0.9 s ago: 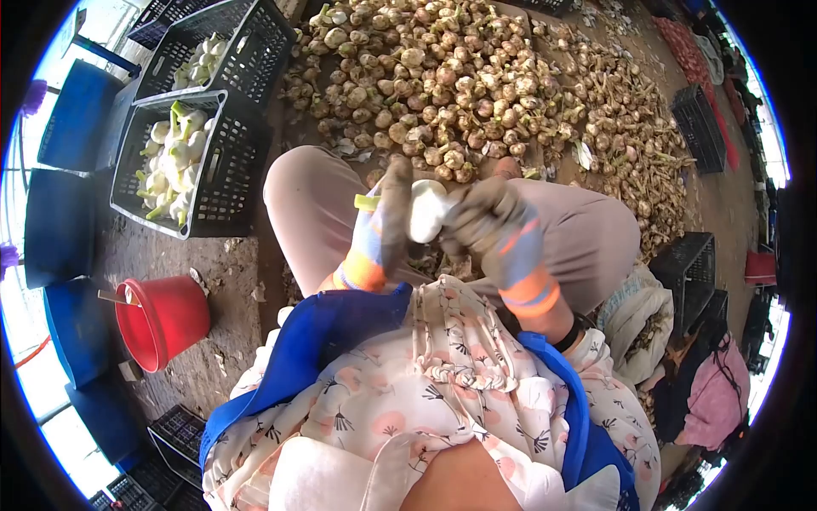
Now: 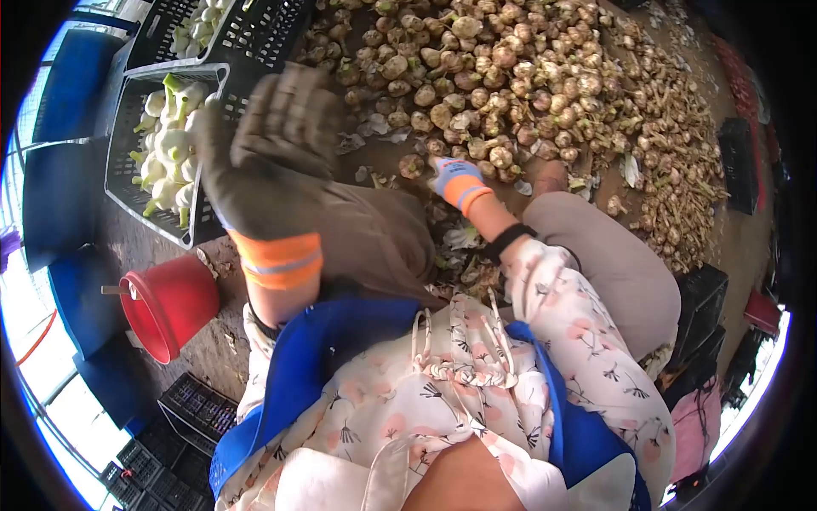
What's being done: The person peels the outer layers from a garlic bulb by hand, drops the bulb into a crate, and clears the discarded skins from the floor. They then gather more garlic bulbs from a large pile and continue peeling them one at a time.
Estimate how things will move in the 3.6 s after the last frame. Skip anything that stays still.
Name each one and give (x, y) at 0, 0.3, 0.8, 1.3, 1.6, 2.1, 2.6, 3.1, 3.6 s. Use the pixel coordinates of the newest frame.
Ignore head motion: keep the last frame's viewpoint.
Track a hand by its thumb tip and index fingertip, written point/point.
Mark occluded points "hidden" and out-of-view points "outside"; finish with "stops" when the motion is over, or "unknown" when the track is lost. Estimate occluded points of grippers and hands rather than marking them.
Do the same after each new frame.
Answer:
garlic bulb with green stem: (411, 166) (404, 153) (508, 301) (516, 443) (523, 445) (528, 408) (551, 393) (556, 407) (567, 374)
left hand: (199, 116)/(274, 79) (287, 60)/(337, 55) (497, 301)/(499, 228) (498, 453)/(546, 371) (522, 399)/(563, 408) (537, 404)/(541, 342) (557, 408)/(565, 353) (575, 415)/(569, 366) (555, 406)/(565, 313)
right hand: (436, 177)/(438, 168) (414, 146)/(418, 141) (578, 271)/(551, 247) (546, 430)/(546, 408) (589, 416)/(601, 404) (555, 393)/(560, 368) (576, 363)/(583, 337) (580, 391)/(586, 373) (602, 362)/(600, 332)

